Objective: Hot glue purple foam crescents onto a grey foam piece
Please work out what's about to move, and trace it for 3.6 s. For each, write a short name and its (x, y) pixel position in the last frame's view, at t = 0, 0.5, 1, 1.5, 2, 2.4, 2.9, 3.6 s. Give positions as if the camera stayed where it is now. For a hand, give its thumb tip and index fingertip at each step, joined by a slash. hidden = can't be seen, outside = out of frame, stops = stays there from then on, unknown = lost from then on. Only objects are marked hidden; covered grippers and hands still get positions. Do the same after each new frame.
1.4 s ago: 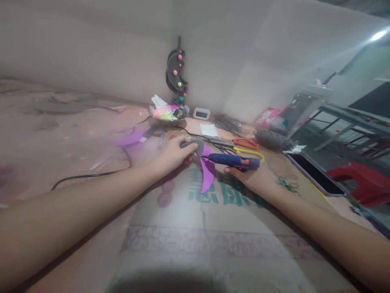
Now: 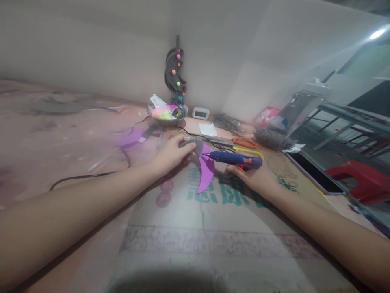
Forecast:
blue hot glue gun: (236, 160) (235, 160) (235, 159) (236, 157) (238, 156) (238, 156) (247, 145) (222, 116)
grey foam piece with purple crescent: (205, 162) (205, 163) (206, 163) (206, 164) (206, 165) (208, 166) (210, 165) (213, 154)
right hand: (227, 164)/(232, 166) (225, 166)/(233, 166) (225, 164)/(233, 166) (227, 163)/(232, 163) (227, 161)/(234, 163) (227, 161)/(234, 161) (239, 150)/(239, 154) (221, 122)/(223, 124)

